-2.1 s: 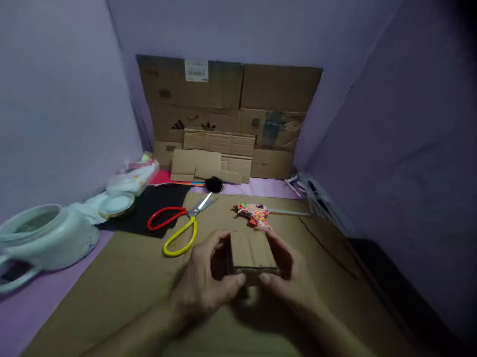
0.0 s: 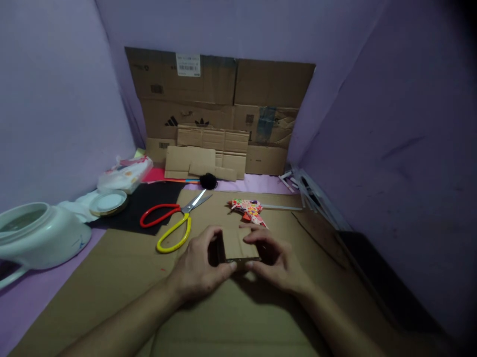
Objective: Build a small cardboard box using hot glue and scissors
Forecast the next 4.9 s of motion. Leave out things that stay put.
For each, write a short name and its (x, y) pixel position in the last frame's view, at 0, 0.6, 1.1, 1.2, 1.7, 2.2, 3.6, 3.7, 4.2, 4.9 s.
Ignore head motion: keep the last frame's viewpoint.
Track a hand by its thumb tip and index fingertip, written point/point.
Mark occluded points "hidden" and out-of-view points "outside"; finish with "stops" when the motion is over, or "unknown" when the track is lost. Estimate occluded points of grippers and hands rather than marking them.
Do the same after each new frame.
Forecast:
left hand: (232, 263)/(230, 233) (222, 261)/(232, 235) (225, 259)/(231, 251) (225, 258)/(231, 252) (225, 259)/(230, 254) (223, 263)/(212, 202) (223, 262)/(215, 212) (220, 252)/(214, 214) (221, 274)/(228, 232) (225, 261)/(217, 214)
right hand: (246, 265)/(245, 243) (244, 262)/(243, 247) (242, 259)/(241, 246) (242, 260)/(240, 247) (241, 261)/(241, 246) (243, 260)/(243, 246) (252, 258)/(250, 245) (249, 263)/(241, 255) (251, 268)/(237, 271) (246, 257)/(248, 242)

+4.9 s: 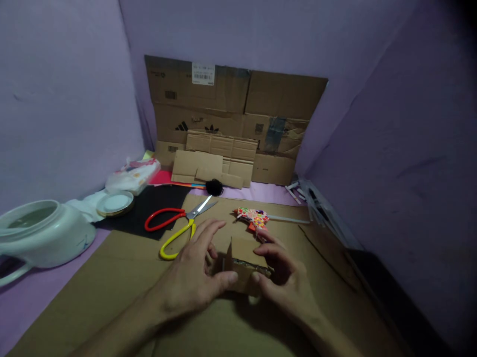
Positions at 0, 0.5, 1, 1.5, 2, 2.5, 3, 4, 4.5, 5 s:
small cardboard box: (247, 266) (247, 266) (243, 270) (244, 278) (244, 282) (246, 281) (245, 282) (246, 277) (243, 263) (235, 255)
left hand: (232, 275)/(224, 223) (188, 220)/(184, 217) (240, 287)/(235, 237) (237, 284)/(240, 241) (238, 291)/(243, 247) (242, 291)/(243, 255) (241, 292)/(242, 261) (246, 292)/(240, 246) (244, 280)/(230, 229) (236, 273)/(222, 223)
right hand: (253, 272)/(255, 255) (254, 274)/(257, 256) (250, 287)/(251, 261) (255, 304)/(244, 256) (256, 304)/(249, 265) (256, 297)/(252, 265) (256, 299)/(250, 267) (258, 287)/(251, 266) (280, 325)/(259, 245) (265, 255)/(263, 239)

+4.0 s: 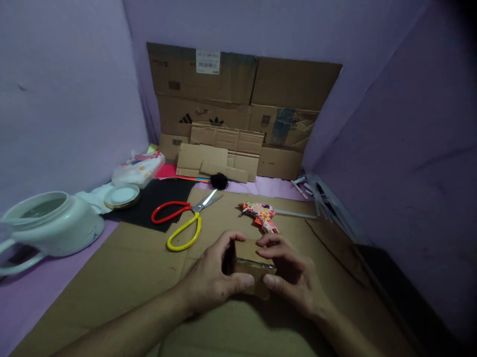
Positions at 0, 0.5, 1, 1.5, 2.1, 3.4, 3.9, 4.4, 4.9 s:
small cardboard box: (253, 269) (250, 255) (241, 248) (237, 242) (225, 229) (220, 225) (222, 226) (237, 244) (247, 255)
floral hot glue gun: (262, 213) (262, 213) (262, 213) (259, 213) (293, 220) (270, 250) (271, 250) (286, 212) (269, 214)
left hand: (253, 283)/(246, 239) (252, 272)/(236, 222) (243, 265)/(228, 216) (235, 260)/(223, 213) (222, 243)/(212, 204) (218, 237)/(209, 201) (221, 238)/(210, 202) (234, 258)/(223, 212) (242, 273)/(240, 228)
right hand: (266, 279)/(258, 259) (288, 316)/(265, 238) (272, 248)/(270, 233) (258, 229)/(264, 229) (292, 243)/(283, 248) (267, 274)/(253, 250) (268, 273)/(254, 253) (281, 229)/(281, 228) (276, 235)/(274, 217)

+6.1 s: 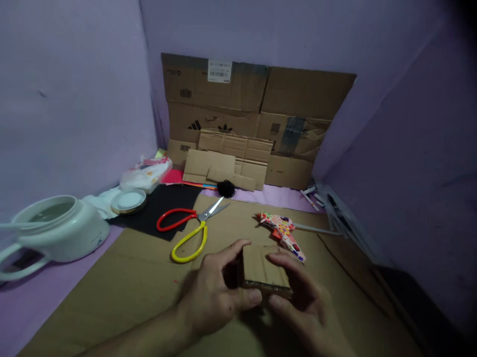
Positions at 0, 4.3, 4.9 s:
small cardboard box: (264, 274) (293, 275) (267, 278)
left hand: (266, 300)/(262, 247) (264, 265)/(264, 245) (262, 298)/(259, 259)
right hand: (269, 296)/(270, 262) (299, 272)/(293, 241) (275, 300)/(276, 267)

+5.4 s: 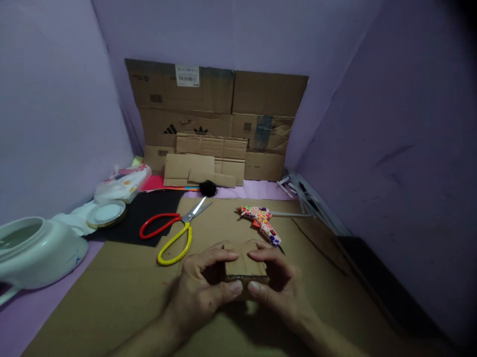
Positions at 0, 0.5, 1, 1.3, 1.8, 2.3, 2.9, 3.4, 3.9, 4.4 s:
left hand: (245, 288)/(245, 261) (241, 280)/(239, 257) (242, 279)/(239, 256) (243, 278)/(239, 247) (242, 282)/(245, 252) (238, 274)/(238, 248) (239, 274)/(239, 250) (239, 272)/(239, 247) (239, 270)/(238, 248) (242, 279)/(245, 252)
right hand: (251, 287)/(252, 260) (249, 278)/(249, 255) (250, 275)/(250, 253) (251, 275)/(252, 253) (252, 277)/(252, 255) (253, 275)/(248, 249) (254, 273)/(247, 250) (257, 275)/(251, 247) (259, 274)/(249, 248) (250, 277)/(248, 253)

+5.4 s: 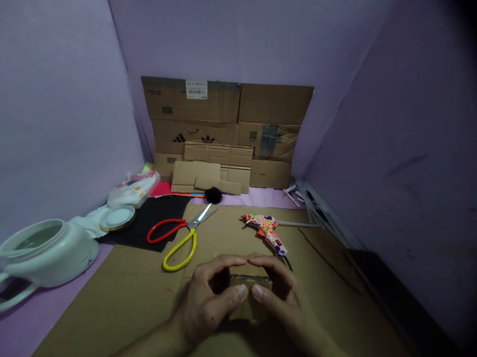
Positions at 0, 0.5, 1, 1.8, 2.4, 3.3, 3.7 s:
small cardboard box: (250, 289) (234, 265) (222, 256) (216, 246) (219, 248) stops
floral hot glue gun: (264, 225) (264, 225) (258, 209) (282, 254) (279, 253) (271, 262) (270, 267)
left hand: (245, 290)/(250, 265) (232, 270)/(230, 245) (218, 262)/(217, 237) (215, 250)/(212, 230) (219, 256)/(216, 236) (224, 254)/(220, 234) (225, 257)/(221, 236)
right hand: (255, 287)/(253, 264) (277, 234)/(278, 235) (252, 230)/(258, 222) (279, 277)/(271, 266) (275, 277)/(265, 259) (268, 285)/(258, 261) (266, 294)/(255, 276)

